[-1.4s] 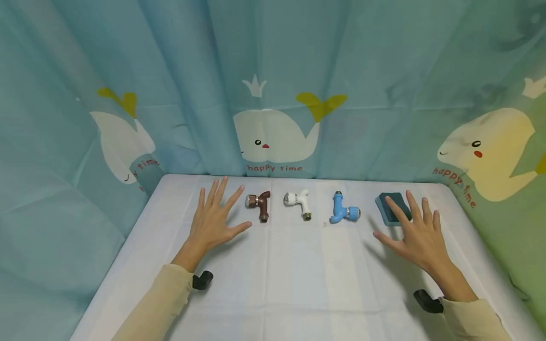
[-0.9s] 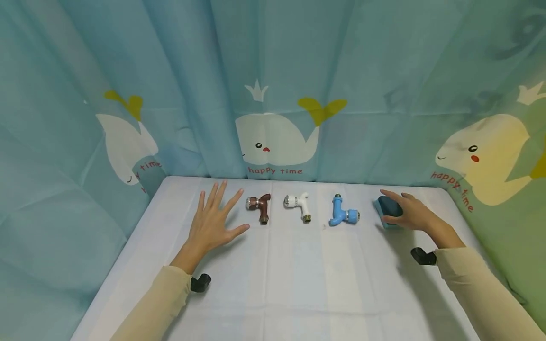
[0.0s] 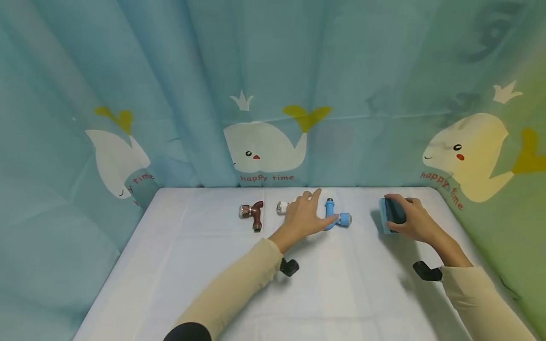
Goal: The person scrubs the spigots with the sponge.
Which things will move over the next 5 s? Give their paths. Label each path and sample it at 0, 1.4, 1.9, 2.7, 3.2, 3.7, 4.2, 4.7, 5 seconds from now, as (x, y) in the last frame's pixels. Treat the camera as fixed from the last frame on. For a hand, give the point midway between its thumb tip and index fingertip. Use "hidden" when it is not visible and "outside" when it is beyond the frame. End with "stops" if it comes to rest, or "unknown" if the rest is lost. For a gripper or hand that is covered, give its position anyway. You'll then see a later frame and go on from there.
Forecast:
blue sponge with dark scouring side: (391, 215) (349, 218) (316, 222) (313, 221) (312, 218) (309, 223) (306, 222) (312, 216) (310, 211)
blue spigot: (334, 216) (304, 209) (295, 211) (294, 215) (286, 205) (285, 200) (282, 203) (288, 215) (288, 218)
left hand: (327, 202) (299, 200) (291, 206) (288, 210) (279, 200) (276, 198) (276, 202) (282, 211) (282, 212)
right hand: (385, 210) (349, 212) (312, 217) (307, 218) (306, 215) (302, 216) stops

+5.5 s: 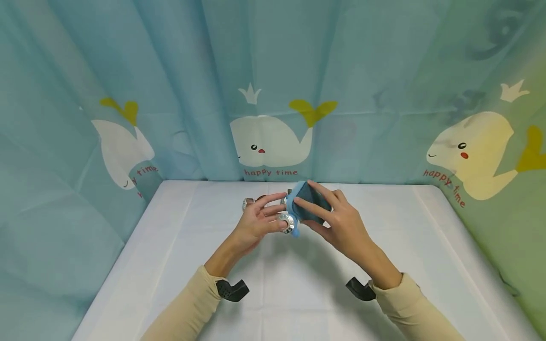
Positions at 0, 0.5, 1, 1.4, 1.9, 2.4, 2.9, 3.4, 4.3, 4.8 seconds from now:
blue sponge with dark scouring side: (308, 202) (312, 197) (325, 204) (316, 202) (307, 213) (308, 212) (304, 222) (307, 210) (306, 228) (309, 225)
blue spigot: (291, 221) (289, 220) (294, 230) (290, 212) (287, 202) (281, 196) (282, 195) (284, 197) stops
left hand: (286, 209) (290, 218) (294, 231) (288, 212) (281, 198) (273, 192) stops
right hand: (303, 211) (305, 205) (313, 207) (313, 199) (299, 212) (300, 212) (300, 212) (302, 208) (310, 212) (312, 211)

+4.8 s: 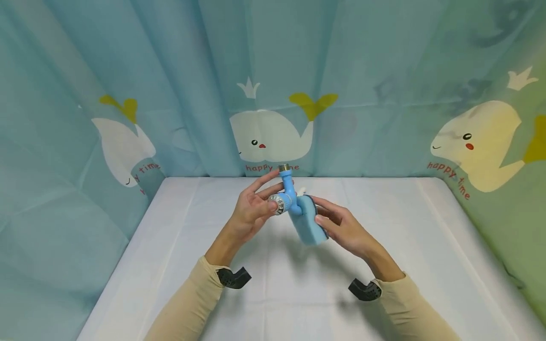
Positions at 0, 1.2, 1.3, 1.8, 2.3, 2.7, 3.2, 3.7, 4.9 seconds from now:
blue sponge with dark scouring side: (310, 221) (321, 190) (324, 190) (331, 204) (336, 211) (339, 214) (338, 217) (305, 210) (307, 210)
blue spigot: (288, 194) (295, 213) (291, 211) (290, 216) (285, 211) (286, 221) (283, 219) (289, 215) (281, 193)
left hand: (277, 188) (293, 212) (292, 207) (291, 215) (283, 200) (285, 214) (275, 204) (293, 207) (282, 194)
right hand: (313, 206) (314, 189) (319, 188) (328, 201) (334, 207) (336, 210) (336, 213) (307, 209) (299, 209)

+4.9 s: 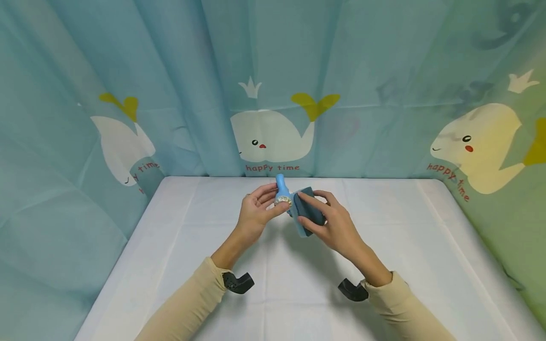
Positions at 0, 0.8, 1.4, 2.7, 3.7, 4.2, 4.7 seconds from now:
blue sponge with dark scouring side: (308, 210) (310, 194) (322, 209) (306, 203) (312, 202) (313, 204) (308, 205)
blue spigot: (282, 193) (291, 209) (297, 225) (287, 199) (284, 187) (286, 190) (286, 194)
left hand: (283, 195) (293, 207) (298, 229) (289, 202) (283, 186) (285, 191) (285, 193)
right hand: (300, 210) (306, 200) (321, 200) (300, 208) (302, 201) stops

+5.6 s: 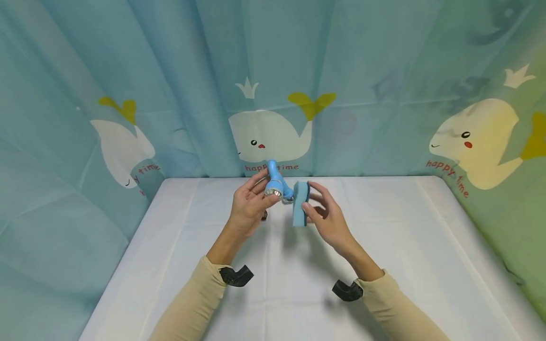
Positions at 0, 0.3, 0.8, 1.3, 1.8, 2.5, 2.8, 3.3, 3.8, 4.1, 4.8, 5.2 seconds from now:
blue sponge with dark scouring side: (301, 204) (304, 201) (299, 200) (304, 200) (301, 198) (316, 196) (314, 200) (302, 195) (298, 206) (304, 202) (299, 202) (304, 201)
blue spigot: (276, 183) (280, 190) (281, 193) (282, 214) (282, 220) stops
left hand: (274, 183) (280, 191) (281, 193) (286, 206) (287, 209) (285, 222) (287, 221) (286, 217) (284, 216) (285, 218) stops
right hand: (304, 193) (300, 195) (298, 200) (296, 205) (297, 205) (310, 203) (306, 207) (298, 207) (295, 215) (297, 210) (296, 208) (297, 205)

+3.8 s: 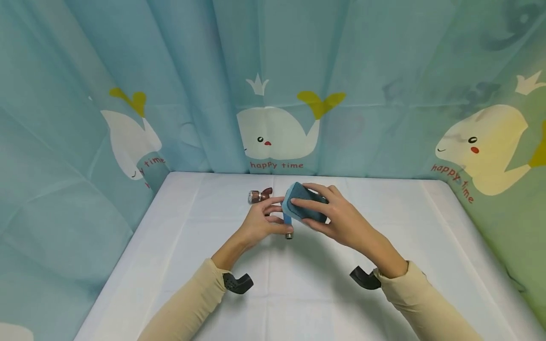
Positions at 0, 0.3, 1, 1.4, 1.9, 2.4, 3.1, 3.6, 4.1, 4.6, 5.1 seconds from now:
blue sponge with dark scouring side: (305, 204) (310, 200) (305, 200) (310, 200) (304, 199) (316, 190) (323, 201) (325, 205) (324, 207) (313, 203) (298, 195)
blue spigot: (288, 221) (288, 217) (288, 219) (288, 217) (288, 212) (289, 210) (284, 203) (285, 200) (281, 204) (280, 204) (285, 220)
left hand: (289, 214) (290, 216) (292, 219) (292, 219) (289, 212) (287, 214) (281, 203) (281, 200) (280, 203) (283, 211) (288, 213)
right hand: (300, 213) (303, 208) (302, 206) (303, 203) (304, 198) (309, 193) (319, 201) (321, 203) (320, 206) (309, 205) (293, 208)

